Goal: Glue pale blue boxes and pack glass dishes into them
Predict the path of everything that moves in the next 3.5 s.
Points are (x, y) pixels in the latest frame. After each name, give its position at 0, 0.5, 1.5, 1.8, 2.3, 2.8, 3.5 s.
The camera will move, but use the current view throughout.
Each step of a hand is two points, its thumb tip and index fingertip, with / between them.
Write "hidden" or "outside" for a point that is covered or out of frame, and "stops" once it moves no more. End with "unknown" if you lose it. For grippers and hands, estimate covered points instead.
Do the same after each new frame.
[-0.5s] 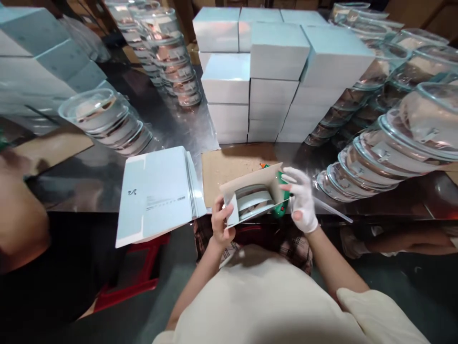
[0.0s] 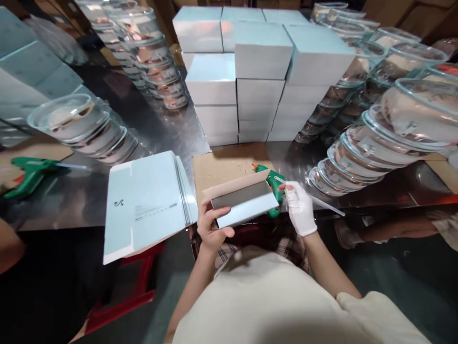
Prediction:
pale blue box: (242, 201) (236, 212) (240, 218) (241, 217) (247, 226) (241, 236) (213, 147)
green glue gun: (274, 183) (280, 186) (282, 176) (282, 174) (277, 192) stops
left hand: (231, 234)/(226, 211) (229, 224)/(219, 213) (237, 217)/(230, 210) (231, 218)/(224, 211) (229, 221)/(222, 211) (226, 220)/(228, 217) (145, 239)/(144, 200)
right hand: (279, 187)/(277, 188) (279, 193)/(281, 199) unknown

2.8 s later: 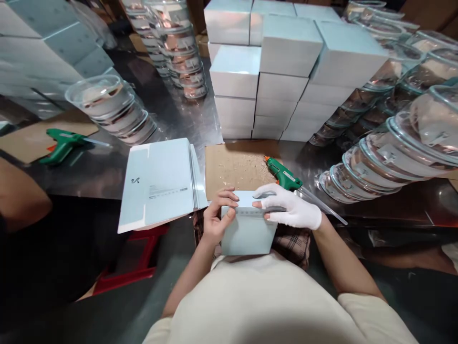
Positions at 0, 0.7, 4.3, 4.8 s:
pale blue box: (248, 225) hidden (233, 35) (235, 23)
stack of pale blue boxes: (281, 76) (281, 76) (272, 60) (273, 56)
left hand: (235, 208)/(237, 206) (162, 212)/(162, 179) unknown
right hand: (264, 214)/(253, 206) (250, 159)/(248, 144) (299, 98)/(304, 100) unknown

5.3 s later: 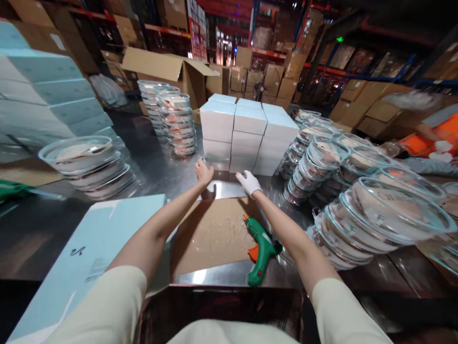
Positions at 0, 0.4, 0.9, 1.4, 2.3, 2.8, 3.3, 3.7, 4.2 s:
brown cardboard mat: (216, 235) (219, 227) (217, 231) (220, 241) (216, 248) stops
flat pale blue box blank: (89, 253) (89, 253) (89, 253) (89, 253) (89, 253) (111, 253) (82, 250) (103, 269) (83, 264)
stack of glass dishes: (369, 225) (369, 225) (369, 225) (369, 225) (316, 200) (295, 190) (294, 191) (292, 195) (285, 181)
left hand: (218, 164)/(213, 160) (207, 243)/(208, 242) (221, 274)/(223, 257) (226, 295)/(226, 274) (154, 277)/(140, 261) (91, 236)/(59, 225) (45, 237)/(7, 227) (152, 219)/(129, 199) (284, 199)/(268, 167)
right hand: (236, 180)/(240, 178) (249, 224)/(248, 222) (252, 256)/(261, 272) (268, 266)/(279, 283) unknown

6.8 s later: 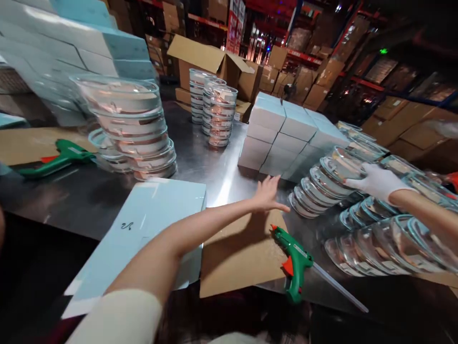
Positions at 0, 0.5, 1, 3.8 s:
stack of pale blue boxes: (290, 139) (290, 139) (290, 139) (290, 120)
stack of glass dishes: hidden (289, 169) (207, 140) (165, 156)
left hand: (287, 209)/(277, 174) (280, 191)/(269, 168) (203, 167)/(184, 146) (262, 146)/(255, 140)

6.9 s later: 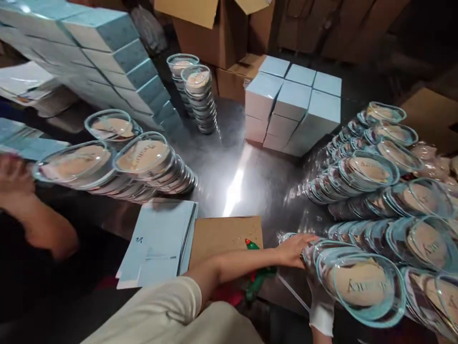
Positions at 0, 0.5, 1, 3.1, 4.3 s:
stack of glass dishes: (343, 274) (234, 184) (156, 120) stops

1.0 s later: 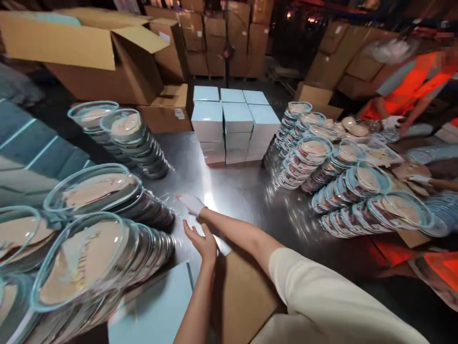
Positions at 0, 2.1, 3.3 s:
left hand: (203, 223)/(182, 218) (232, 224)/(227, 216) (229, 203)/(222, 198)
right hand: (195, 199)/(199, 194) (227, 203)/(228, 203) unknown

